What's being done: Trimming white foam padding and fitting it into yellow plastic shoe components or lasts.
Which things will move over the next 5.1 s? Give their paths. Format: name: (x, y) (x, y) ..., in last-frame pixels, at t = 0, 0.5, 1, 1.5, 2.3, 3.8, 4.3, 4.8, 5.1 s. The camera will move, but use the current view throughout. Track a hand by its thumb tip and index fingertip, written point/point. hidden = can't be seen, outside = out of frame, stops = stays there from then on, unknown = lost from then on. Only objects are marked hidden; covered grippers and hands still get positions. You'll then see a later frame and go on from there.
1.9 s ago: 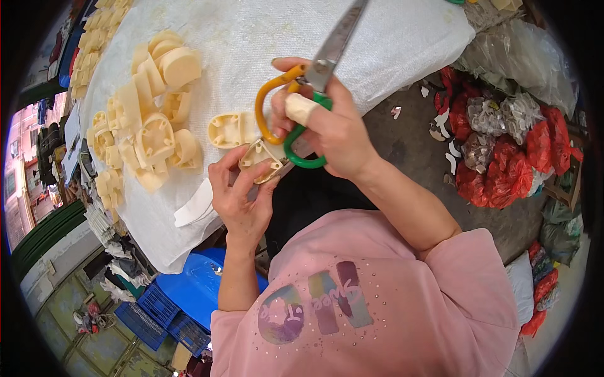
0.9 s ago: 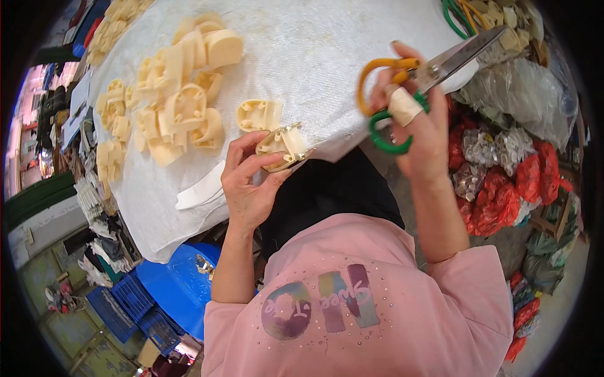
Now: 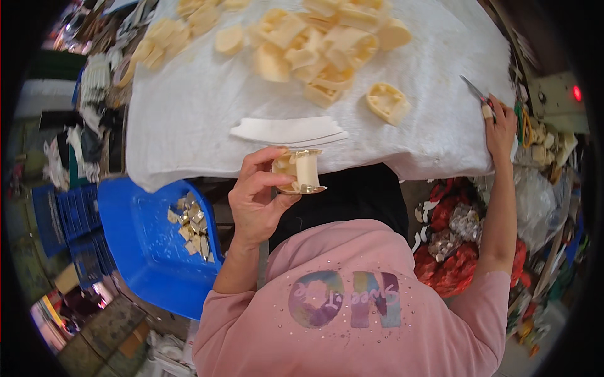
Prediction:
scissors with green and yellow handles: (485, 102) (432, 90) stops
yellow plastic heel with gold wrap: (298, 172) (223, 182) hidden hidden hidden hidden hidden hidden hidden
yellow plastic heel block: (388, 103) (388, 103) (388, 103) (388, 103) (388, 103) (388, 103) (385, 107) (403, 126) (421, 142)
white strip with gold outer face: (288, 129) (288, 129) (288, 129) (288, 129) (267, 131) (411, 80) (303, 128) (301, 127) (306, 134)
left hand: (303, 196)/(293, 180) (234, 199)/(222, 191) (199, 202)/(178, 188) (273, 171)/(275, 161) (286, 168)/(288, 154) (298, 158)/(294, 130) (293, 128)/(315, 107) (296, 128)/(312, 107) (293, 137)/(313, 114)
right hand: (487, 110)/(490, 94) (461, 98)/(461, 75) (505, 120)/(508, 115) (384, 119)/(376, 102) (302, 143)/(300, 137) (427, 106)/(428, 95) (391, 134)/(401, 103) (400, 134)/(408, 113) (413, 152)/(430, 123)

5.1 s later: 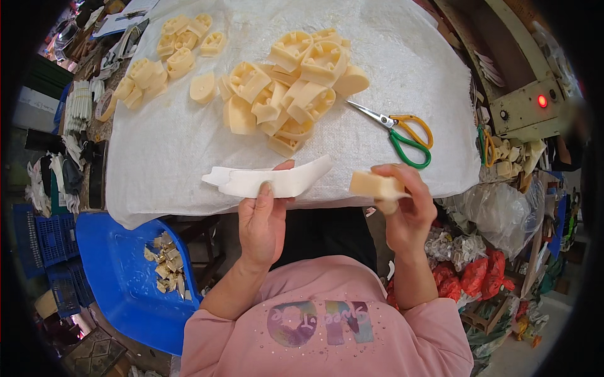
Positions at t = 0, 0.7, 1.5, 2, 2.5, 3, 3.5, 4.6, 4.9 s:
yellow plastic heel block: (377, 186) (325, 215) (322, 202) (318, 204) (324, 197) (327, 210) (322, 206) (324, 217) (326, 220)
white strip with gold outer face: (274, 183) (278, 195) (291, 191) (304, 204) (303, 198) (314, 215) (310, 207) (313, 213) (316, 213)
left hand: (262, 186)/(280, 163) (280, 196)/(309, 174) (281, 203)/(297, 182) (295, 211)/(297, 198) (296, 221)/(296, 186) (313, 209)/(336, 200) (291, 199)/(300, 174) (309, 224)/(306, 217) (315, 225)/(313, 211)
right hand: (371, 194)/(384, 168) (335, 206)/(336, 202) (332, 208)/(332, 191) (337, 219)/(321, 206) (332, 212)/(327, 203) (339, 223)/(329, 214) (330, 220)/(325, 208) (335, 225)/(324, 211) (334, 228)/(324, 216)

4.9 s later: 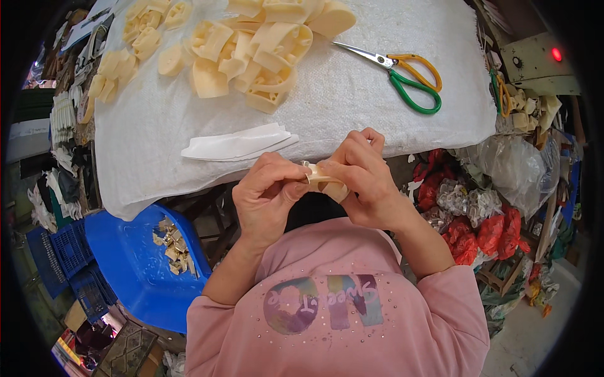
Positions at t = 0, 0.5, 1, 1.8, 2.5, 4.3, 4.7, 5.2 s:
yellow plastic heel block: (319, 177) (317, 183) (310, 173) (302, 170) (316, 182) (327, 178) (341, 183) (341, 169)
white strip with gold outer face: (309, 170) (324, 166) (340, 163) (324, 166) (335, 165) (340, 154) (346, 148) (326, 149)
left hand: (307, 184)/(303, 168) (320, 183)/(310, 186) (302, 184)/(297, 182) (301, 182)/(294, 188) (313, 198)/(309, 208) (321, 172)/(312, 164) (337, 175)/(329, 165) (337, 198)/(335, 184)
right hand: (334, 185)/(318, 172) (334, 188)/(316, 181) (330, 202)/(315, 176) (342, 189)/(350, 137) (361, 172)/(341, 163) (339, 166)/(339, 155) (343, 162)/(351, 162) (345, 182)/(339, 118)

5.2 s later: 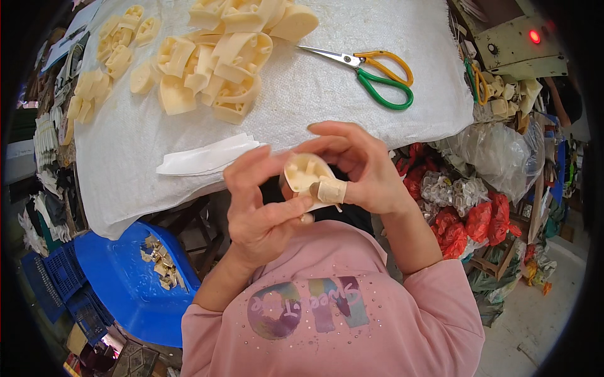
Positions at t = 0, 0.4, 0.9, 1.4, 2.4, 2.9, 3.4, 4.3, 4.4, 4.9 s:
yellow plastic heel block: (310, 179) (289, 185) (285, 193) (296, 202) (280, 181) (285, 183) (282, 179) (277, 171) (274, 168) (266, 168)
white strip with gold outer face: (293, 160) (285, 160) (276, 168) (283, 177) (272, 160) (278, 158) (279, 155) (266, 146) (263, 143) (255, 160)
left hand: (308, 208)/(304, 194) (279, 176)/(290, 139) (268, 175)/(278, 145) (262, 177)/(277, 138) (262, 162)/(271, 148) (254, 159)/(266, 137) (247, 155)/(266, 135) (277, 183)/(259, 132) (268, 177)/(262, 129) (237, 183)/(244, 124)
right hand: (315, 191)/(306, 127) (292, 209)/(302, 140) (289, 209)/(288, 153) (285, 183)/(272, 181) (291, 165)/(281, 155) (290, 163)/(276, 156) (289, 172)/(268, 152) (289, 174)/(271, 133) (287, 174)/(272, 132) (287, 182)/(295, 129)

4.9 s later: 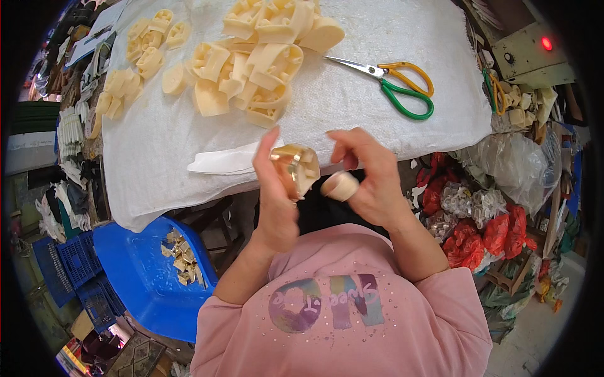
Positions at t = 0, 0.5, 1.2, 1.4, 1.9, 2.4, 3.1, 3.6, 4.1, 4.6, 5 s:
scissors with green and yellow handles: (383, 75) (383, 75) (383, 75) (383, 75) (383, 75) (383, 75) (383, 75) (383, 75) (387, 75) (382, 194) (374, 191)
yellow plastic heel block: (296, 171) (322, 178) (326, 172) (324, 167) (320, 161) (352, 165) (337, 181) (320, 163) (328, 148) (326, 149) (323, 151)
white strip with gold outer face: (286, 162) (326, 157) (327, 146) (331, 139) (329, 137) (346, 147) (321, 163) (337, 162) (320, 134) (313, 137) (310, 137)
left hand: (270, 183)/(276, 128) (317, 195)/(307, 150) (334, 183)/(312, 153) (329, 177)/(308, 144) (325, 173)/(314, 141) (332, 199)/(336, 178) (326, 192)/(325, 192) (309, 181)/(320, 176) (322, 173)/(334, 166) (318, 169)/(323, 156) (317, 169)/(321, 158)
right hand: (316, 185)/(324, 135) (339, 142)/(324, 146) (340, 146)/(323, 139) (347, 145)/(324, 135) (324, 164)/(326, 124) (362, 137)/(343, 125) (329, 153)/(316, 158) (364, 143)/(347, 136) (413, 98)/(399, 68) (377, 215)/(373, 192) (366, 209)/(359, 193)

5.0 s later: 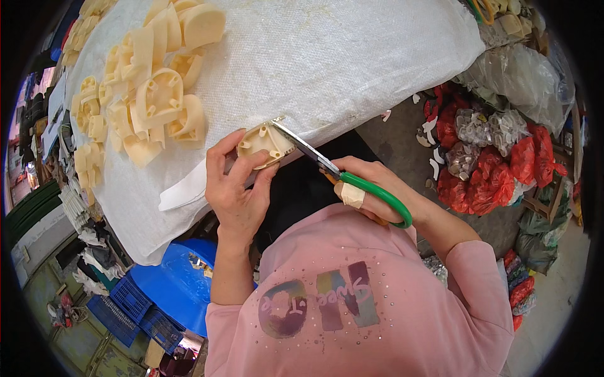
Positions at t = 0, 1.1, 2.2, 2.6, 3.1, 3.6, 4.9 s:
scissors with green and yellow handles: (336, 172) (387, 61) (396, 94) (349, 116) (358, 12) (332, 16) (332, 16)
yellow plastic heel block: (266, 144) (266, 143) (260, 142) (258, 140) (239, 183) hidden hidden
white strip with gold outer face: (246, 137) (247, 134) (240, 136) (241, 131) (236, 162) hidden hidden
left hand: (269, 165)/(263, 155) (271, 168)/(260, 155) (265, 165)/(254, 153) (264, 165)/(255, 153) (253, 203)/(232, 202) (192, 271)/(181, 276) (183, 201)/(201, 166)
right hand: (334, 194)/(327, 174) (341, 81)/(334, 20) (353, 109)/(334, 56) (329, 133)/(311, 84) (370, 23)/outside (245, 145)/(219, 139) (237, 151)/(210, 143)

